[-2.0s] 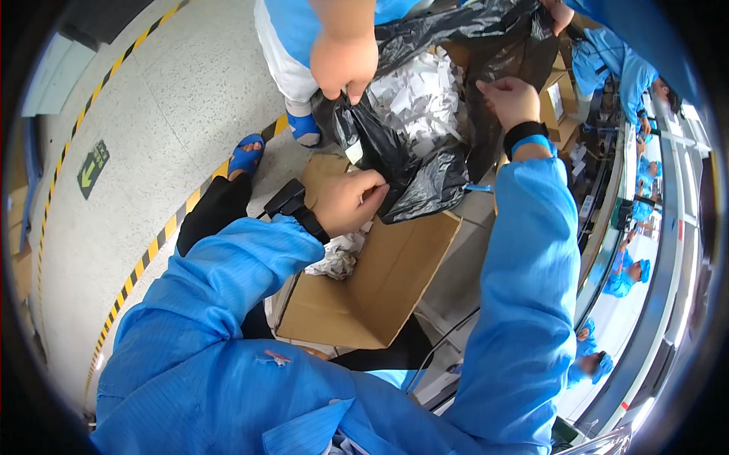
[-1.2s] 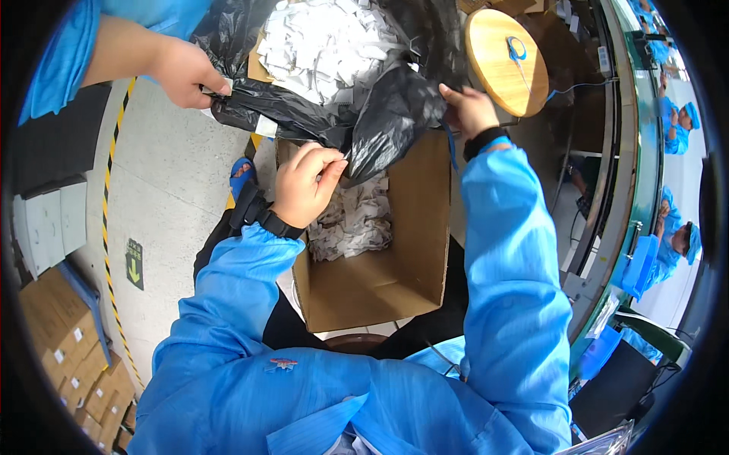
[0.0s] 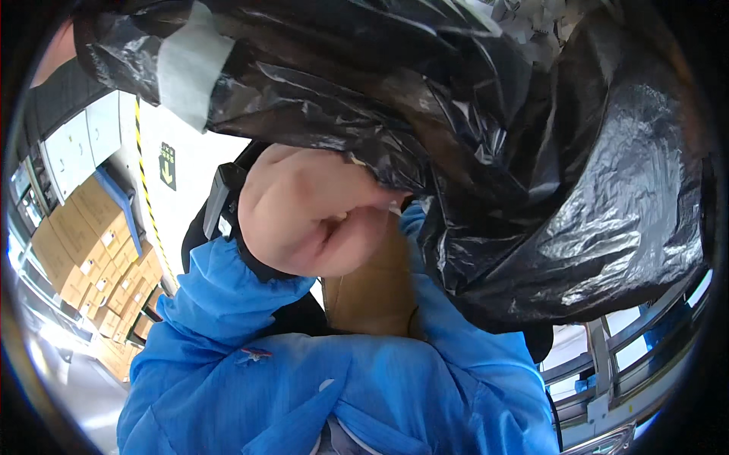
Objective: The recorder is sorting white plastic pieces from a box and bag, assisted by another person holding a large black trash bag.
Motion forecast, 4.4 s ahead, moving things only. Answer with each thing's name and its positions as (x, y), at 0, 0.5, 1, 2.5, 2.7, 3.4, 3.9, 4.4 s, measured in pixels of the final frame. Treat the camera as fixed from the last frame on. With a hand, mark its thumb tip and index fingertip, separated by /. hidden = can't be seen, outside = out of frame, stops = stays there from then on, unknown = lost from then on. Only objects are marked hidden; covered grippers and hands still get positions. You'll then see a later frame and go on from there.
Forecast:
handful of white plastic pieces: hidden (444, 152) (500, 271) hidden hidden hidden hidden hidden
left hand: (368, 188)/(391, 190) (389, 162)/(404, 160) (413, 143)/(421, 140) (445, 194)/(451, 191) (444, 191)/(454, 189) (444, 189)/(457, 185) (436, 194)/(445, 191) (398, 120)/(411, 114)
right hand: (436, 182)/(458, 167) (451, 154)/(459, 143) (501, 270)/(523, 242) unknown

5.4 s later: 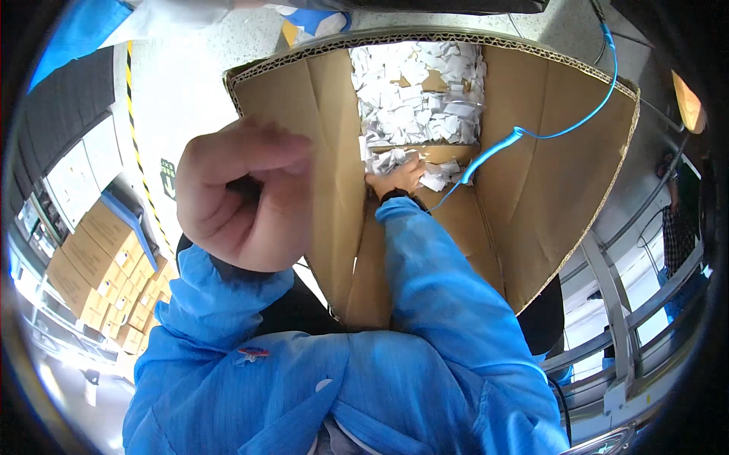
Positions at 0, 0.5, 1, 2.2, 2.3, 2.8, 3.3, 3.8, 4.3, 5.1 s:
handful of white plastic pieces: (408, 168) (404, 168) (443, 221) hidden hidden hidden hidden hidden hidden hidden
left hand: (281, 152)/(275, 155) (288, 155)/(289, 145) (346, 102)/(348, 94) (401, 169)/(399, 167) (404, 170)/(400, 168) (416, 166)/(410, 164) (426, 164)/(419, 163) (421, 170)/(414, 166) (420, 169)/(414, 165) (411, 173)/(411, 164)
right hand: (368, 173)/(422, 152) (380, 181)/(383, 175) (441, 230)/(447, 202) unknown

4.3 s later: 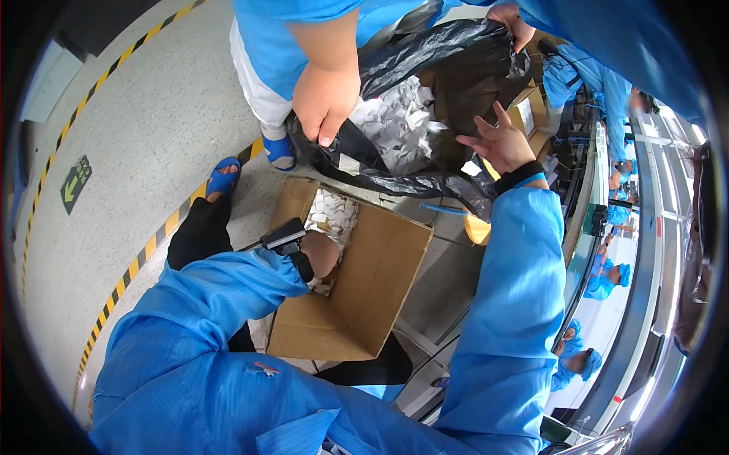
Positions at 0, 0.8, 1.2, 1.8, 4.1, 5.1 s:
handful of white plastic pieces: hidden hidden hidden (320, 253) (503, 148) (468, 150)
left hand: (327, 260)/(322, 258) (323, 260)/(322, 256) (321, 258)/(322, 254) (333, 216)/(340, 213) (339, 212)/(345, 208) (341, 220)/(342, 212)
right hand: (485, 118)/(489, 107) (462, 155)/(466, 154) (430, 158)/(432, 159) (298, 256)/(333, 250) (498, 167)/(495, 155) (462, 151)/(459, 154)

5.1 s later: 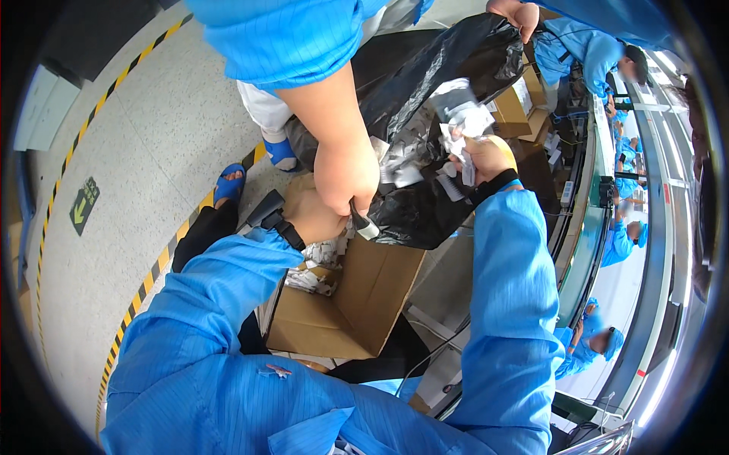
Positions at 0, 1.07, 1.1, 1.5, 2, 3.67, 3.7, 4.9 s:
handful of white plastic pieces: hidden hidden hidden hidden (333, 220) (368, 253) (378, 256) (433, 157)
left hand: (345, 212)/(345, 205) (351, 231)/(356, 229) (352, 238)/(358, 236) (343, 207)/(348, 204) (328, 207)/(340, 207) (341, 203)/(348, 203) (341, 203)/(348, 203) (346, 219)/(344, 218)
right hand: (456, 133)/(454, 136) (474, 128)/(444, 122) (462, 135)/(441, 122) (472, 176)/(465, 171) (318, 217)/(350, 216) (367, 246)/(368, 237) (378, 247)/(378, 238) (443, 116)/(423, 130)

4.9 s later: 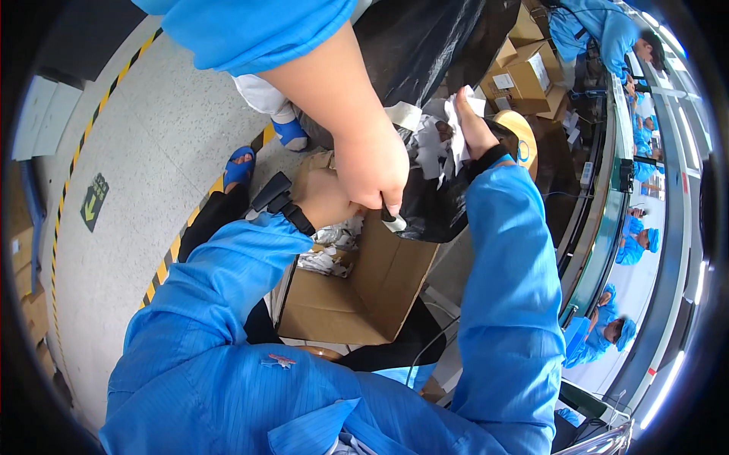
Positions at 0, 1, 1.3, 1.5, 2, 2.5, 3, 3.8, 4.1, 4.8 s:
handful of white plastic pieces with clear wrapper: hidden hidden hidden hidden hidden hidden (295, 224) (385, 273) (408, 295) (497, 176)
left hand: (359, 199)/(357, 199) (363, 193)/(358, 188) (362, 181)/(367, 180) (360, 181)/(365, 180) (349, 184)/(359, 183) (337, 188)/(349, 186) (338, 190)/(352, 187) (360, 185)/(359, 182) (363, 182)/(366, 178) (474, 243)/(516, 130)
right hand: (459, 90)/(438, 105) (456, 125)/(446, 120) (430, 139)/(426, 128) (474, 135)/(478, 128) (320, 228)/(357, 215) (279, 238)/(297, 205) (289, 226)/(289, 220) (409, 258)/(403, 246) (438, 288)/(422, 273) (501, 163)/(471, 138)

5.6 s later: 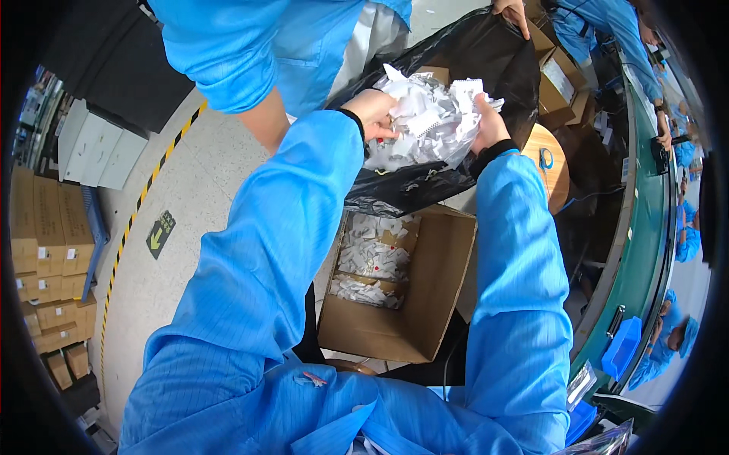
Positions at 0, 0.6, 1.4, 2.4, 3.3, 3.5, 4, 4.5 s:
open brown cardboard box: (393, 282) (393, 282) (393, 282) (393, 282) (387, 266) (390, 268) (389, 266) (393, 270)
handful of white plastic pieces with clear wrapper: (435, 116) (458, 131) (434, 136) hidden hidden hidden hidden hidden
left hand: (399, 105)/(399, 101) (380, 103)/(374, 94) (390, 98)/(384, 95) (346, 238)/(332, 218) (338, 247)/(332, 225) stops
right hand: (473, 96)/(459, 93) (478, 95)/(472, 108) (481, 99)/(478, 90) (367, 265)/(398, 268) (337, 277)/(347, 268) (336, 287)/(341, 280) (338, 294)/(341, 294) (383, 292)/(389, 264)

